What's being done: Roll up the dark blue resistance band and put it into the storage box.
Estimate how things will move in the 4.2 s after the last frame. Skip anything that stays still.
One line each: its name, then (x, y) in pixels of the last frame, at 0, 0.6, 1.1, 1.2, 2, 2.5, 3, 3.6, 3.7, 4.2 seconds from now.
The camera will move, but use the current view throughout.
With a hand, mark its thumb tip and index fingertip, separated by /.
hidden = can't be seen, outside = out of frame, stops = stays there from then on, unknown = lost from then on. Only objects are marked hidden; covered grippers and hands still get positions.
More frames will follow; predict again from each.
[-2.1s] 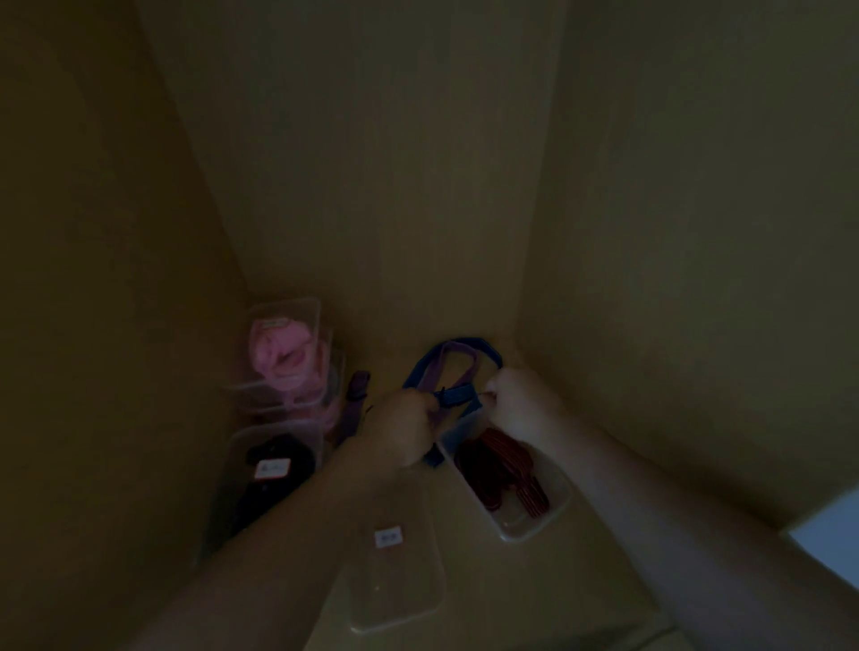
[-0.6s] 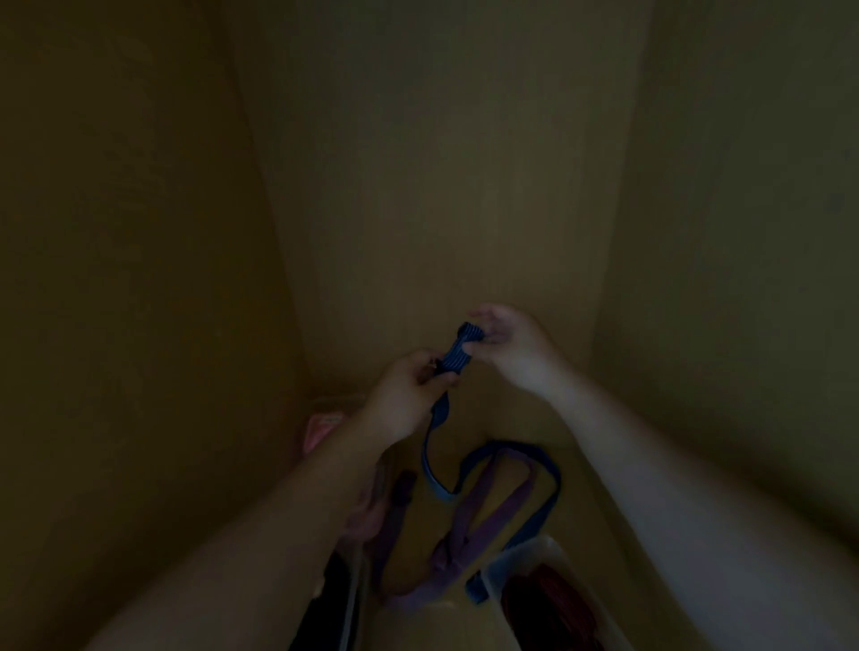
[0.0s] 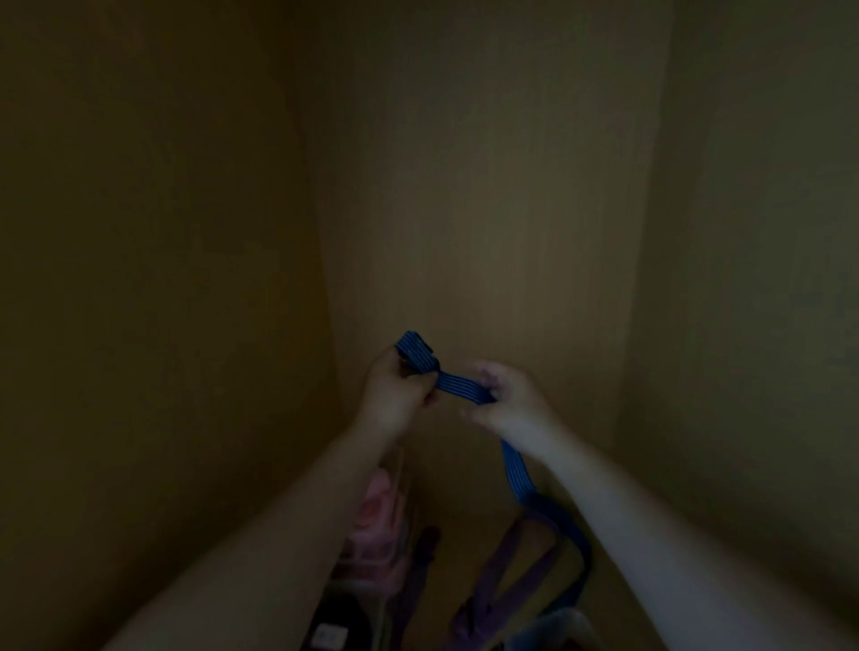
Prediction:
dark blue striped resistance band: (476, 395) (510, 420) (514, 427) (523, 419) (510, 416) (516, 418) (527, 416) (508, 376) (492, 372) (482, 380)
left hand: (434, 374)/(430, 357) (459, 397)/(452, 367) (457, 374)/(458, 345) (456, 372)/(462, 336) (458, 360)/(459, 350) (469, 362)/(465, 341) (485, 386)/(470, 365) (467, 378)/(467, 368) (470, 368)/(472, 364) (466, 373)/(470, 345)
right hand: (453, 411)/(455, 366) (465, 356)/(473, 366) (454, 364)/(461, 376) (467, 347)/(464, 379) (474, 347)/(467, 353) (467, 350)/(462, 371) (468, 356)/(473, 384) (479, 344)/(479, 353) (472, 347)/(475, 354) (471, 334)/(476, 349)

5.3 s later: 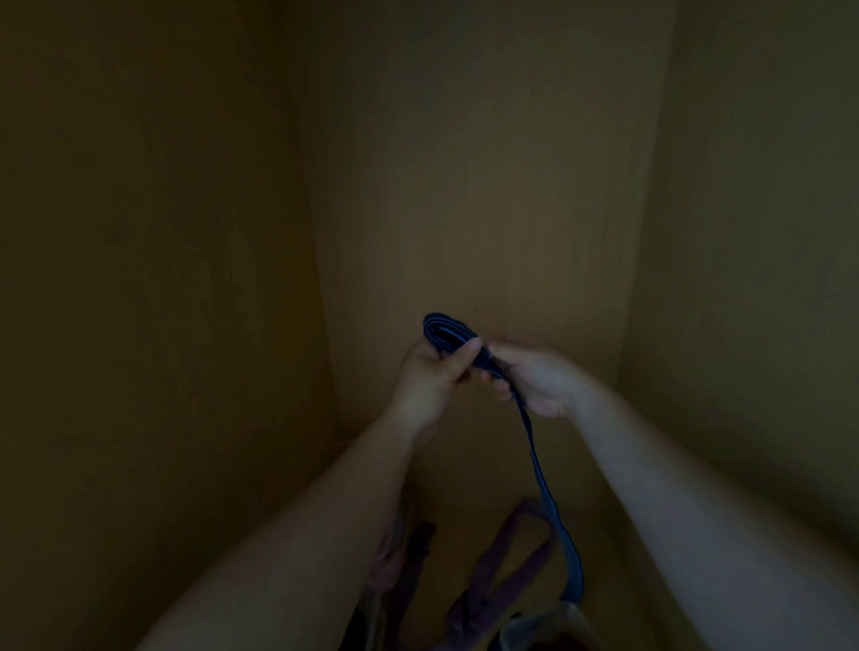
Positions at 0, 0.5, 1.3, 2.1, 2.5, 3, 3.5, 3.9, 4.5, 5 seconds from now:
dark blue striped resistance band: (467, 346) (489, 361) (460, 361) (454, 359) (461, 377) (460, 385) (444, 443) (454, 497) (464, 521) (461, 536)
left hand: (483, 338)/(474, 343) (486, 374)/(494, 349) (457, 364)/(456, 360) (462, 362)/(461, 358) (455, 376)/(462, 356) (450, 387)/(449, 354) (446, 461)/(454, 450) (427, 503)/(450, 466) (438, 528)/(447, 491) (459, 564)/(453, 507)
right hand: (476, 335)/(464, 349) (468, 314)/(481, 346) (463, 347)/(456, 371) (466, 348)/(454, 353) (469, 353)/(468, 405) (463, 371)/(462, 392) (457, 454)/(457, 471) (459, 496)/(472, 519) (453, 537)/(451, 527) (483, 555)/(468, 537)

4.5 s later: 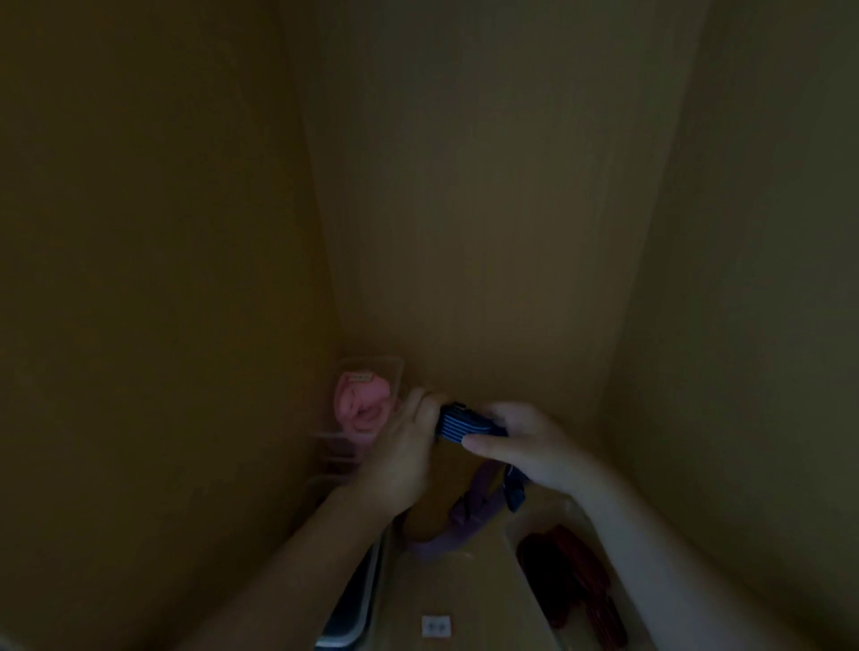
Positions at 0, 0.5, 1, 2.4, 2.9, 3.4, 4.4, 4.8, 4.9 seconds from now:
dark blue striped resistance band: (468, 425) (466, 438) (469, 447) (595, 570) (587, 603) (547, 553) (553, 564) (549, 575) (548, 578)
left hand: (443, 432)/(452, 398) (465, 459)/(459, 409) (449, 434)/(463, 455) (526, 525)/(530, 498) (512, 566)/(520, 563) (541, 561)/(535, 545) (478, 587)/(485, 601) unknown
right hand: (458, 439)/(456, 431) (488, 454)/(472, 439) (492, 460)/(496, 465) (589, 603)/(581, 571) (610, 622)/(574, 592) (528, 562)/(547, 555) (542, 560)/(540, 536) (500, 538)/(496, 536) (481, 511)/(473, 504)

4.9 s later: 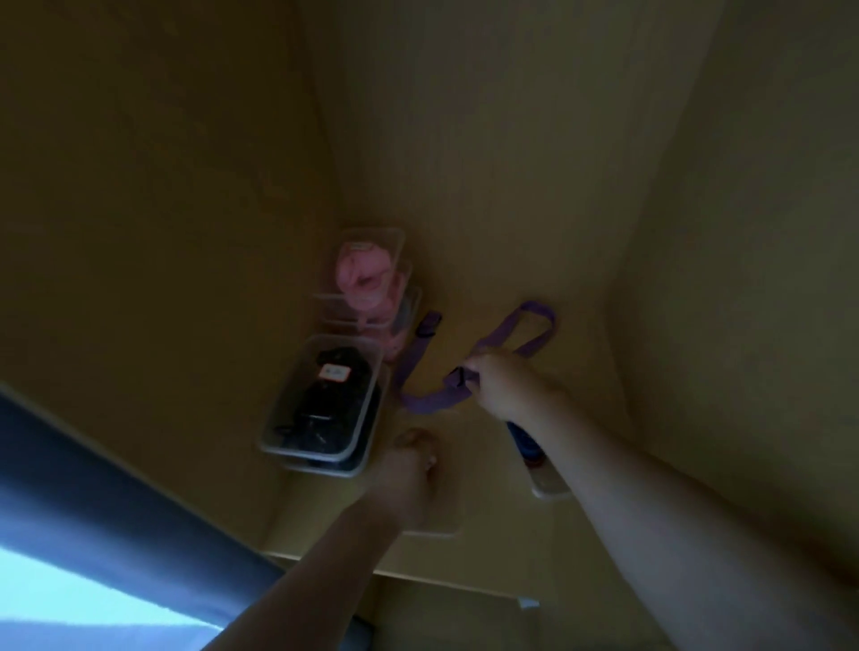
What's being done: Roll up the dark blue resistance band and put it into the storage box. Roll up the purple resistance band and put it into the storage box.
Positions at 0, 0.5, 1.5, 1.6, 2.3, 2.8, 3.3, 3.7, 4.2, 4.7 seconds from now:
purple resistance band: (460, 380) (439, 372) (371, 279) (375, 277) (432, 247) (455, 233) (427, 252) (397, 263) (405, 252) (422, 259)
left hand: (434, 468)/(446, 467) (430, 465)/(430, 460) (435, 294)/(438, 292) (429, 293)/(437, 291) (429, 234)/(459, 246) (467, 250)/(479, 275) (444, 298)/(449, 268) (431, 315)/(434, 282) (457, 314)/(463, 278) (449, 313)/(466, 279)
right hand: (468, 375)/(462, 370) (454, 381)/(462, 387) (447, 311)/(439, 325) (445, 307)/(446, 329) (449, 295)/(452, 274) (454, 278)/(471, 236) (467, 299)/(449, 266) (448, 295)/(460, 315) (459, 297)/(479, 310) (446, 305)/(465, 323)

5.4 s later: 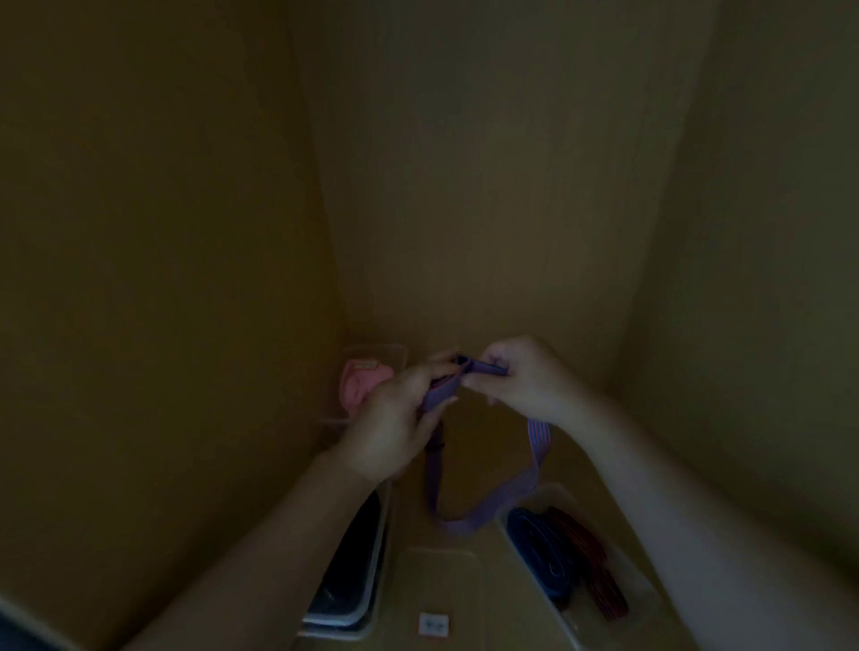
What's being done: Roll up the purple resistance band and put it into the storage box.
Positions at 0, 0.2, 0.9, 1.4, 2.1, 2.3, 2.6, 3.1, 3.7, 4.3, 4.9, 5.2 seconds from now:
purple resistance band: (454, 383) (460, 388) (465, 388) (465, 397) (465, 384) (463, 369) (467, 379) (475, 376) (463, 367) (463, 386) (478, 379) (469, 371)
left hand: (452, 396)/(460, 359) (446, 405)/(456, 361) (452, 396)/(447, 366) (477, 410)/(482, 377) (463, 406)/(456, 358) (468, 390)/(460, 355) (472, 389)/(470, 368) (472, 397)/(468, 358) (477, 383)/(452, 351) (454, 392)/(472, 367) (471, 386)/(477, 348) (453, 383)/(446, 346)
right hand: (459, 373)/(474, 383) (445, 401)/(467, 405) (477, 392)/(488, 407) (477, 390)/(479, 400) (480, 383)/(471, 376) (483, 370)/(472, 364) (487, 385)/(478, 373) (489, 369)/(485, 359) (472, 367)/(503, 366) (467, 379)/(481, 387) (488, 386)/(470, 373) (507, 375)/(491, 364)

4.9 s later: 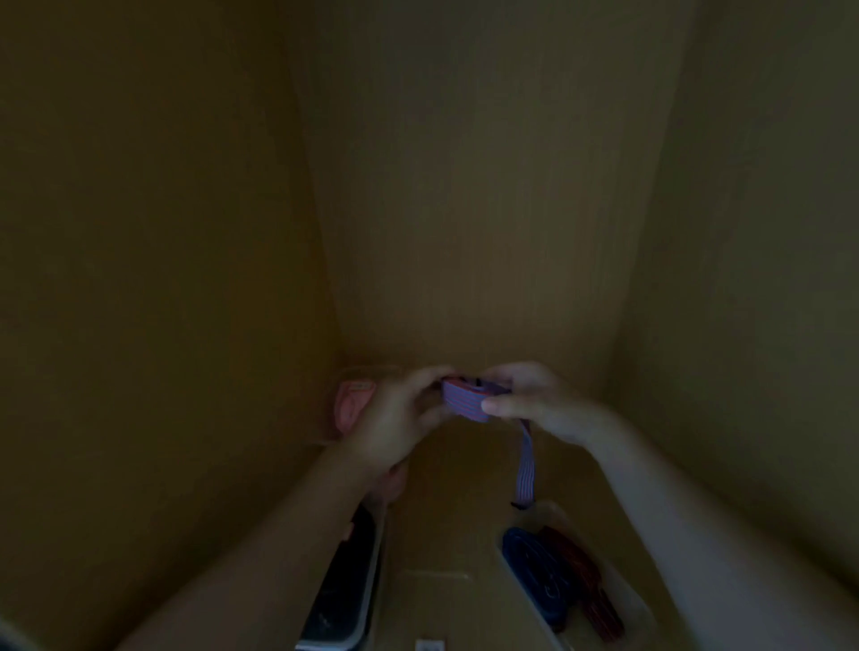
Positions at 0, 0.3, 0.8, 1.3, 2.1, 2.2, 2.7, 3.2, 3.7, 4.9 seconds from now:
purple resistance band: (468, 399) (460, 390) (467, 389) (479, 399) (464, 385) (468, 384) (455, 376) (447, 387) (461, 378) (459, 394)
left hand: (462, 406)/(467, 369) (445, 403)/(437, 367) (456, 406)/(456, 367) (457, 414)/(475, 377) (454, 406)/(438, 365) (449, 406)/(448, 370) (472, 397)/(476, 378) (456, 399)/(464, 390) (472, 395)/(467, 371) (449, 375)/(456, 372)
right hand: (478, 406)/(460, 393) (497, 394)/(481, 384) (454, 395)/(465, 398) (451, 416)/(452, 403) (476, 395)/(473, 402) (487, 395)/(472, 395) (479, 380)/(470, 392) (489, 419)/(484, 399) (491, 406)/(485, 375) (479, 424)/(465, 380)

